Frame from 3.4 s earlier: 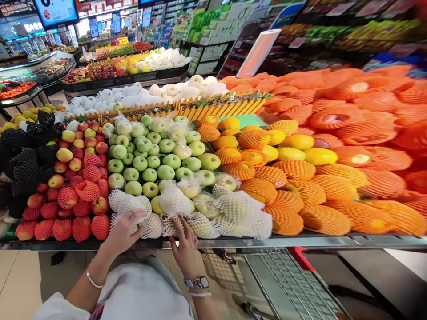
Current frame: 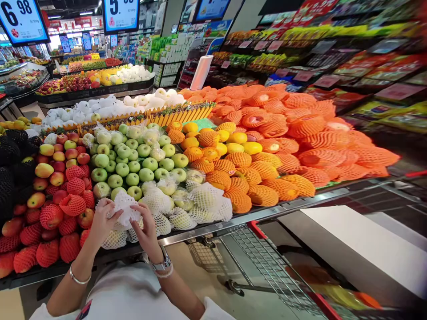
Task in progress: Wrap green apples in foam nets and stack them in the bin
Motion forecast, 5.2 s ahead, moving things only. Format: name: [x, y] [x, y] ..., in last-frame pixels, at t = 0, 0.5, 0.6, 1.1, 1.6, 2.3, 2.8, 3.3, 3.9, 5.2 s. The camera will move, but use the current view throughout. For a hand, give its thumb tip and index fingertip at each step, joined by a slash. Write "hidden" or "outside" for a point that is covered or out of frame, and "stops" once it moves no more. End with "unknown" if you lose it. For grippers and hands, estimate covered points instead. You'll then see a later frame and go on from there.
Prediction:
white foam net: [125, 210] [122, 221] [123, 230] [129, 222] [132, 222] [159, 222] [182, 229] [193, 237] [170, 220] [134, 219]
green apple: [135, 193] [135, 193] [135, 193] [135, 193] [135, 193] [135, 193] [135, 193] [134, 188] [142, 192] [128, 216]
left hand: [121, 208]/[117, 211] [115, 228]/[117, 230] [118, 233]/[117, 239] [132, 243]/[134, 233] [137, 237]/[143, 237] [163, 255]/[169, 238] [133, 189]/[136, 184] [132, 199]/[141, 190] [136, 192]/[132, 178] [121, 212]/[117, 205]
right hand: [132, 218]/[129, 208] [132, 221]/[138, 230] [132, 224]/[142, 240] [142, 215]/[139, 215] [142, 223]/[137, 213] [163, 218]/[152, 206] [194, 229]/[175, 209] [201, 233]/[188, 213] [172, 224]/[164, 206] [155, 236]/[140, 226]

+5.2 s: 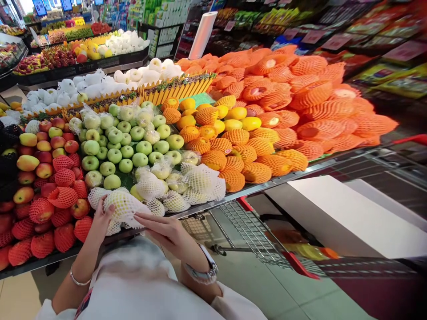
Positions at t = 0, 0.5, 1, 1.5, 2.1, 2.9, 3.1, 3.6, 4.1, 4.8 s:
white foam net: [125, 209] [127, 212] [126, 210] [132, 210] [128, 206] [119, 201] [123, 200] [124, 198] [123, 166] [131, 179]
green apple: [119, 206] [123, 210] [124, 208] [129, 209] [122, 205] [120, 201] [124, 200] [124, 198] [123, 166] [131, 179]
left hand: [112, 202]/[109, 194] [117, 207]/[117, 199] [115, 204]/[111, 193] [127, 223]/[135, 199] [127, 219]/[116, 189] [120, 208]/[122, 202] [124, 210]/[126, 207] [125, 208]/[118, 188] [127, 175]/[116, 161] [129, 189]/[130, 170]
right hand: [146, 226]/[130, 218] [130, 232]/[123, 193] [126, 217]/[122, 190] [130, 206]/[124, 192] [151, 192]/[120, 189] [116, 218]/[123, 181] unknown

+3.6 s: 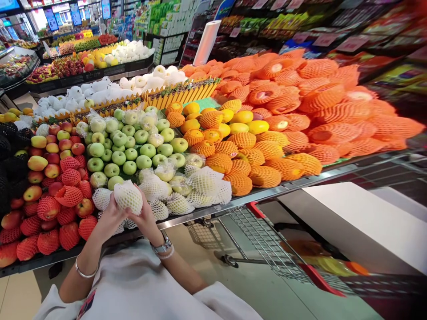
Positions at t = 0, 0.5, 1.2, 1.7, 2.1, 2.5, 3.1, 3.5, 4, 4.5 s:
white foam net: [128, 197] [128, 167] [135, 180] [132, 179] stops
green apple: [128, 197] [128, 167] [135, 180] [132, 179] stops
white foam net: hidden hidden hidden hidden hidden [17, 119] [25, 153] [84, 184] [127, 200] [107, 183]
left hand: [129, 206]/[122, 188] [131, 176]/[121, 163] [133, 190]/[134, 172] [82, 141]/[84, 137] unknown
right hand: [125, 209]/[134, 182] [131, 205]/[138, 182] [139, 204]/[135, 195] [138, 202]/[133, 197] [139, 193]/[135, 191] [137, 196]/[132, 195] [139, 207]/[133, 206] [127, 209]/[120, 203] [138, 198]/[138, 199] [121, 218]/[111, 209]

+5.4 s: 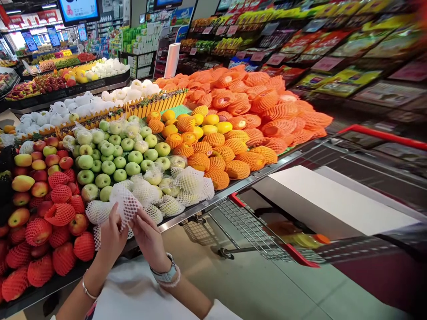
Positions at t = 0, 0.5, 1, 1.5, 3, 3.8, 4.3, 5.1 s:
white foam net: [125, 205] [120, 213] [129, 214] [131, 225] [191, 214] [176, 206] [153, 199] [139, 200]
green apple in clear plastic: [153, 175] [153, 175] [153, 175] [153, 175] [155, 176] [151, 158] [130, 184] [126, 199]
left hand: [124, 222]/[117, 202] [127, 229]/[133, 216] [117, 214]/[114, 206] [126, 228]/[128, 234] [161, 181]/[159, 173] [157, 165]/[148, 150] [117, 175]/[134, 180] [124, 199]/[123, 188]
right hand: [138, 217]/[136, 209] [127, 223]/[118, 225] [127, 220]/[117, 219] [128, 223]/[120, 221] [193, 210]/[192, 195] [172, 199]/[169, 187] [148, 205]/[149, 190] [132, 215]/[129, 202]

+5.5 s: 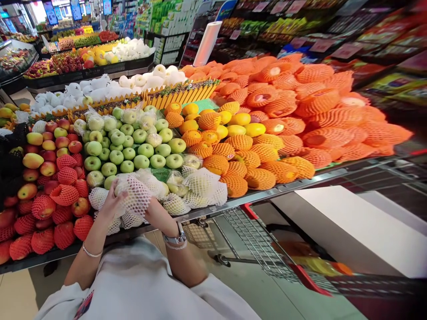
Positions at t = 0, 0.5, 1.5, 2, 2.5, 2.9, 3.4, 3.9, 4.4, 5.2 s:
white foam net: [134, 195] [123, 196] [136, 195] [135, 197] [134, 197] [138, 197] [146, 193] [145, 194] [140, 206] [163, 166]
green apple in clear plastic: [127, 191] [121, 195] [136, 193] [135, 195] [136, 196] [139, 196] [146, 192] [146, 192] [141, 205] [163, 166]
left hand: [126, 190]/[120, 178] [114, 189]/[110, 179] unknown
right hand: [128, 208]/[124, 202] [129, 204]/[128, 186] [133, 208]/[145, 185] [140, 207]/[145, 191] [124, 215]/[147, 176] [125, 211]/[143, 184] [148, 201]/[150, 183] [154, 199]/[141, 185] [146, 214]/[145, 187] [158, 169]/[168, 157]

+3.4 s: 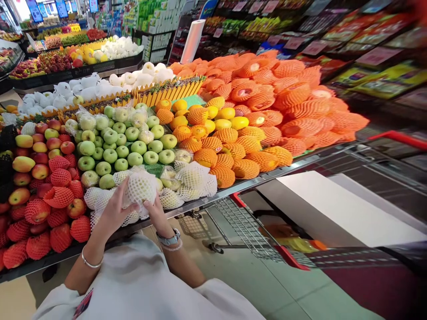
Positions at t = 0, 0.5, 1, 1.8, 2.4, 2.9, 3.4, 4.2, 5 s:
white foam net: [141, 189] [140, 191] [136, 203] [156, 162] [153, 166] [157, 168] stops
green apple in clear plastic: [140, 188] [140, 189] [136, 202] [156, 162] [153, 166] [156, 168] stops
white foam net: hidden hidden hidden hidden hidden hidden outside [104, 184] [130, 205]
left hand: [137, 202]/[129, 178] [120, 198]/[126, 186] [127, 193]/[131, 186] [97, 184]/[99, 176] outside outside outside [103, 167]/[99, 172] [106, 200]/[113, 207]
right hand: [143, 198]/[144, 180] [148, 195]/[135, 182] [141, 210]/[139, 184] [151, 166]/[160, 153] [151, 170]/[158, 159] [164, 180]/[166, 169] [162, 177]/[162, 171] [138, 188]/[132, 180] [146, 197]/[143, 200]

